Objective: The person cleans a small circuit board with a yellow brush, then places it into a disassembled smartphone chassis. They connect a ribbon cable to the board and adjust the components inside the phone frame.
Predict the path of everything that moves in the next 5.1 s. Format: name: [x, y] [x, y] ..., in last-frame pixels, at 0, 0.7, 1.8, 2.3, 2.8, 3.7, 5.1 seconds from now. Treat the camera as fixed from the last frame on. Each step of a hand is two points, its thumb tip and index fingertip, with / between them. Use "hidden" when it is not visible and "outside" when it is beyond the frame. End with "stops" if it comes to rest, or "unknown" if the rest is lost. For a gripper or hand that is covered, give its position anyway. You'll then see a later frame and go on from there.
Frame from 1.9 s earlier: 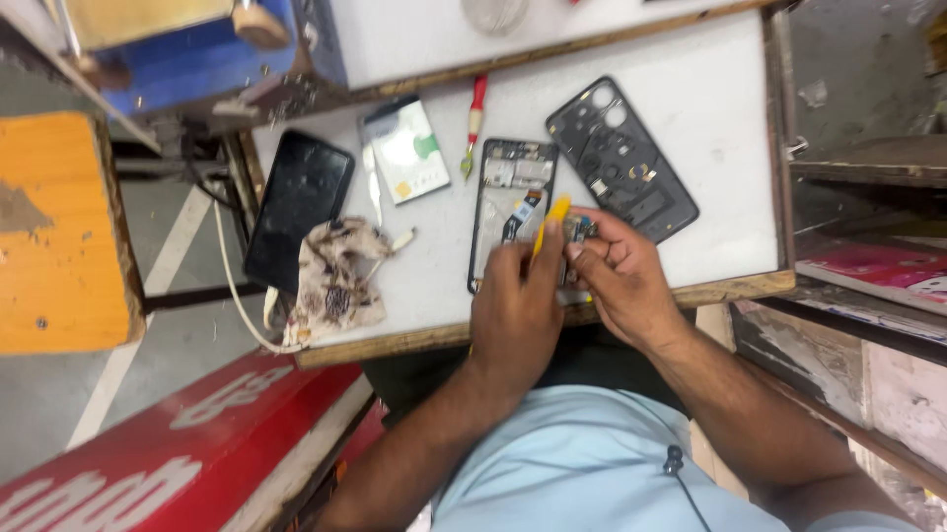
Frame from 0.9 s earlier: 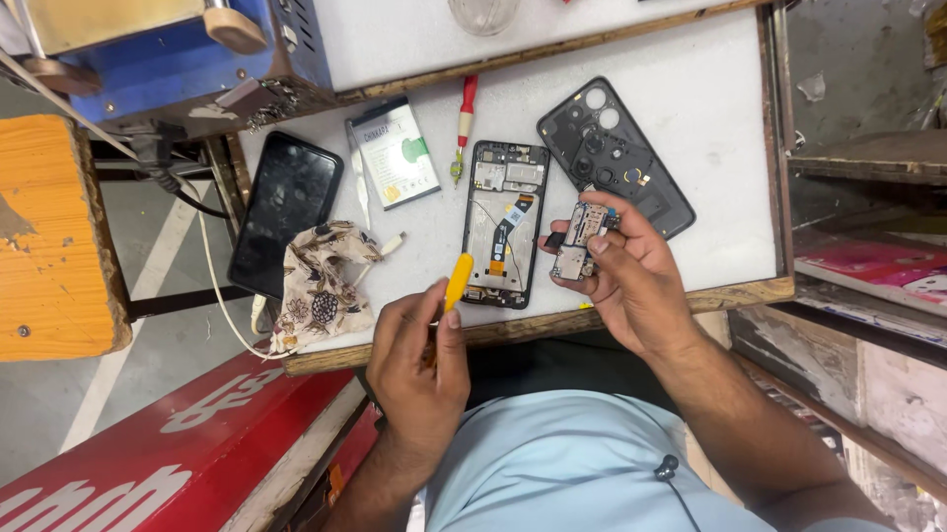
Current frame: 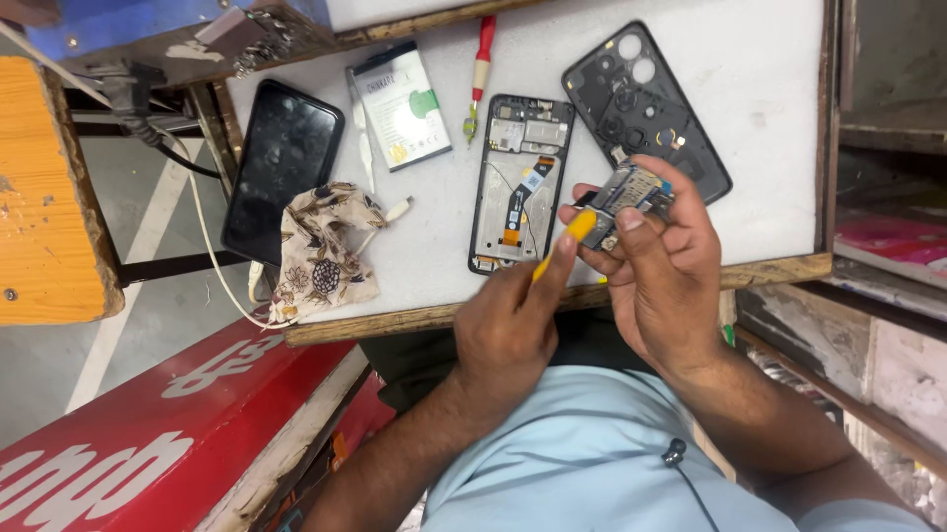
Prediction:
yellow brush: [559, 248] [554, 278] [579, 228] [579, 221] [576, 226] [566, 252] [477, 308]
small circuit board: [621, 207] [638, 220] [646, 215] [634, 216] [635, 215] [609, 242] [578, 294]
left hand: [541, 304]/[568, 244] [532, 318]/[546, 269] [548, 302]/[574, 245] [549, 302]/[572, 242] [547, 299]/[568, 237] [507, 292]/[541, 247] [525, 315]/[529, 318]
right hand: [631, 217]/[634, 166] [653, 228]/[661, 167] [652, 233]/[679, 177] [644, 232]/[662, 178] [644, 234]/[659, 179] [627, 253]/[625, 199] [641, 310]/[631, 326]

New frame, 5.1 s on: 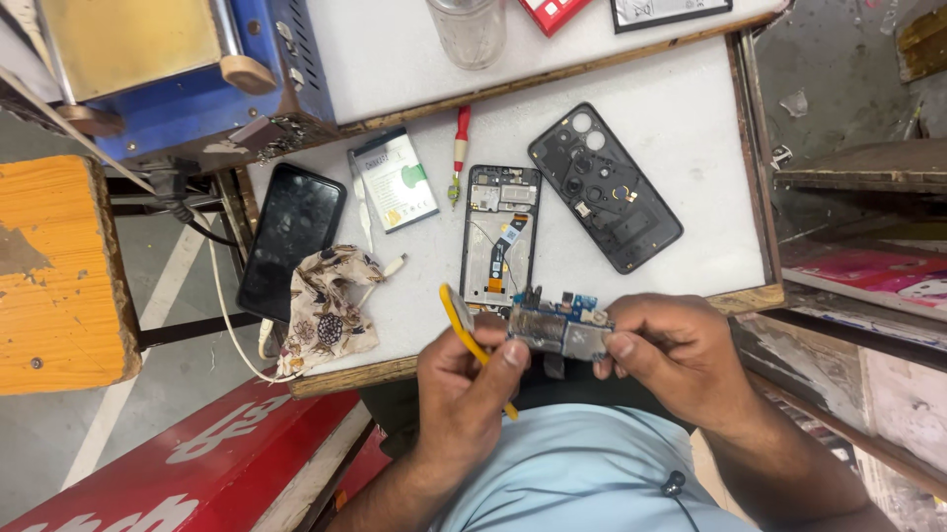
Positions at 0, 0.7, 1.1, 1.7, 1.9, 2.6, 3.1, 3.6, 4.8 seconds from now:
yellow brush: [472, 344] [451, 374] [523, 331] [450, 312] [465, 325] [503, 342] [545, 348] [544, 339] [542, 289]
small circuit board: [561, 328] [539, 344] [550, 284] [577, 284] [580, 284] [608, 291] [630, 307] [616, 286] [588, 268]
left hand: [515, 348]/[518, 351] [502, 373]/[496, 370] [527, 345]/[516, 302] [457, 332]/[447, 288] [484, 336]/[476, 301] [494, 354]/[495, 284] [535, 373]/[563, 320] [534, 361]/[561, 316] [530, 346]/[549, 295]
right hand: [616, 340]/[610, 356] [594, 342]/[586, 338] [588, 286]/[539, 248] [619, 277]/[564, 240] [623, 282]/[568, 244] [623, 315]/[598, 275] [619, 335]/[598, 317] [610, 319]/[584, 301] [594, 300]/[573, 286]

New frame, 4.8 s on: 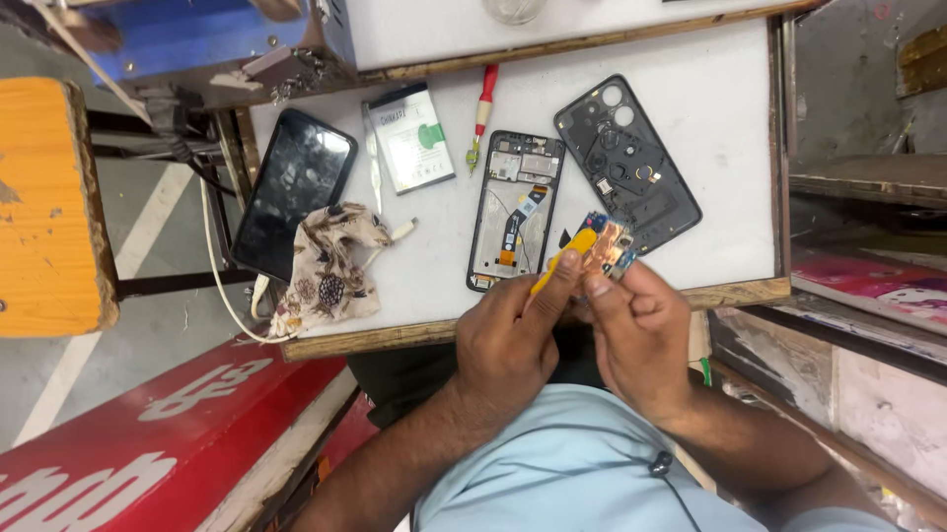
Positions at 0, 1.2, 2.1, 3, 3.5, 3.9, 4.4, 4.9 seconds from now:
yellow brush: [556, 266] [434, 60] stops
small circuit board: [602, 248] [556, 331] [552, 322] [545, 318] [544, 319] [548, 319] stops
left hand: [540, 323]/[569, 270] [536, 369]/[525, 301] [534, 350]/[507, 286] [542, 353]/[522, 285] [535, 355]/[515, 288] [534, 359]/[508, 282] [532, 361]/[507, 288] [534, 361]/[511, 292]
right hand: [607, 280]/[585, 266] [770, 246]/[774, 195] [817, 309]/[783, 299] [603, 318]/[593, 332] [618, 306]/[599, 309] [600, 314]/[585, 326] [605, 321]/[591, 334] [604, 320]/[593, 334]

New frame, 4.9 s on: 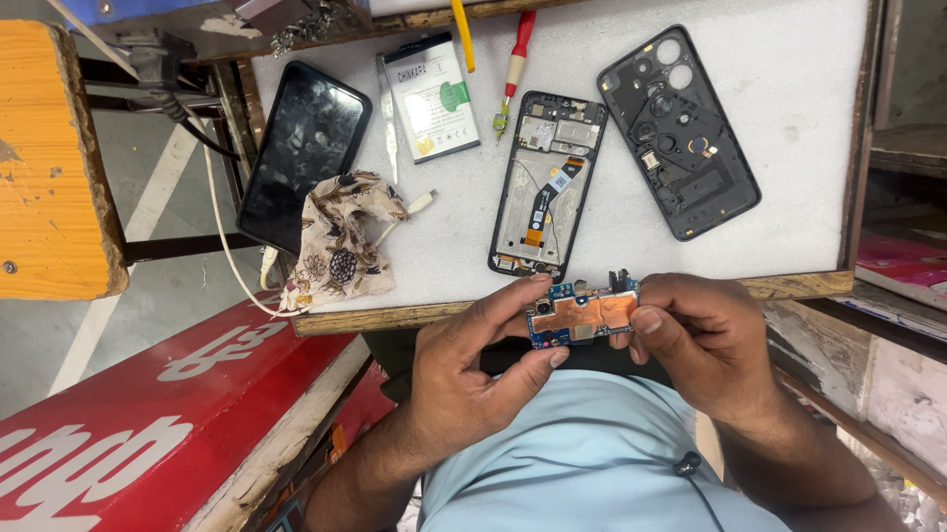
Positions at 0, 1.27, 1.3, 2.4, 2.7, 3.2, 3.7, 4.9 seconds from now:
small circuit board: [584, 313] [565, 289] [565, 289] [642, 307] [715, 430] [611, 340] [593, 291] [572, 231]
left hand: [560, 355]/[540, 277] [536, 317]/[523, 257] [535, 312]/[521, 259] [633, 335]/[633, 252] [643, 456]/[658, 415] [544, 349]/[562, 304] [561, 295]/[562, 269] [547, 249]/[541, 228]
right hand: [644, 312]/[627, 325] [603, 278]/[611, 296] [616, 269]/[616, 287] [723, 227]/[610, 174] [798, 347]/[707, 260] [677, 353]/[592, 264] [598, 301]/[584, 263] [591, 259]/[587, 217]

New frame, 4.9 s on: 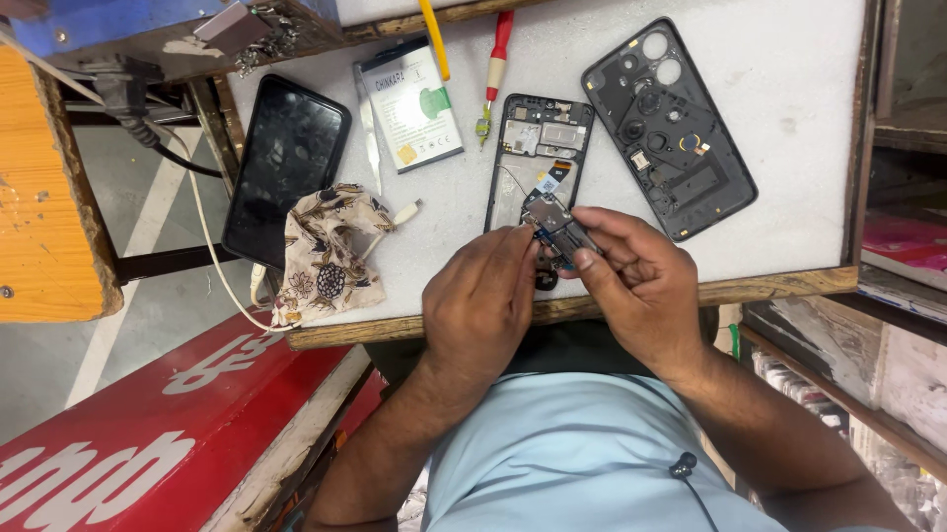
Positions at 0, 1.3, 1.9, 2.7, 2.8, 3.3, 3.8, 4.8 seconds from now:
small circuit board: [559, 229] [619, 418] [626, 301] [591, 246] [586, 246] [575, 250] [576, 252] [611, 242]
left hand: [534, 249]/[525, 228] [467, 249]/[465, 217] [581, 362]/[564, 325] [552, 263]/[568, 237] [551, 259]/[563, 234] [548, 255]/[546, 245] [542, 250]/[541, 234] [403, 83]/[387, 76]
right hand: [581, 256]/[576, 213] [639, 389]/[617, 336] [649, 325]/[637, 297] [592, 260]/[604, 252] [589, 258]/[600, 250] [584, 258]/[593, 248] [592, 257]/[590, 239] [616, 236]/[629, 228]

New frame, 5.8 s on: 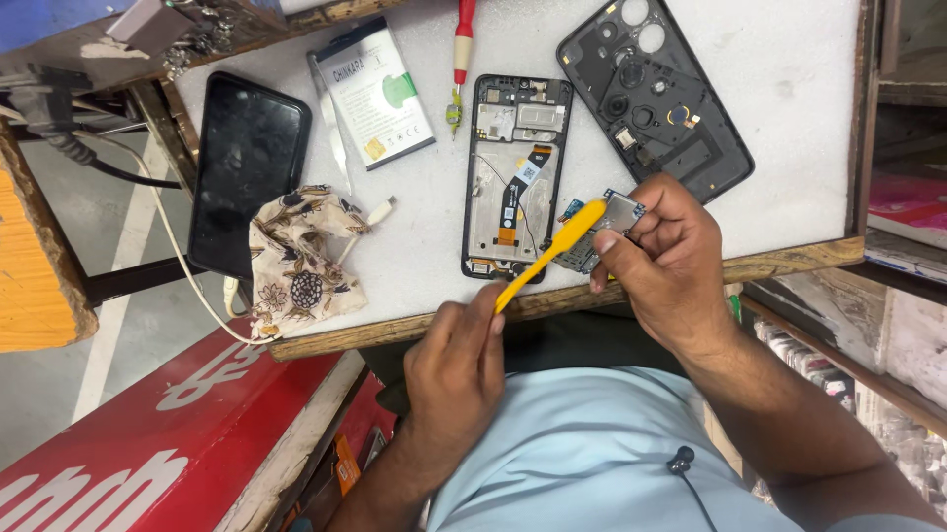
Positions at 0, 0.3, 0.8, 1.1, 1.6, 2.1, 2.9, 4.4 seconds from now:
yellow brush: [536, 266] [545, 249] [528, 282] [529, 282] [531, 279] [370, 207] [359, 208] [359, 208]
small circuit board: [595, 231] [593, 231] [587, 233] [590, 232] [591, 239] [594, 249] [590, 391] [558, 309]
left hand: [495, 318]/[496, 284] [505, 309]/[504, 272] [501, 315]/[496, 278] [501, 321]/[494, 283] [498, 321]/[494, 283] [375, 275]/[352, 241] [517, 416]/[531, 386] [527, 319]/[532, 284]
right hand: [604, 228]/[620, 222] [599, 234]/[614, 226] [595, 235]/[610, 226] [598, 236]/[610, 226] [598, 240]/[607, 232] [606, 245]/[617, 238] [611, 401]/[617, 379] [571, 320]/[568, 293]

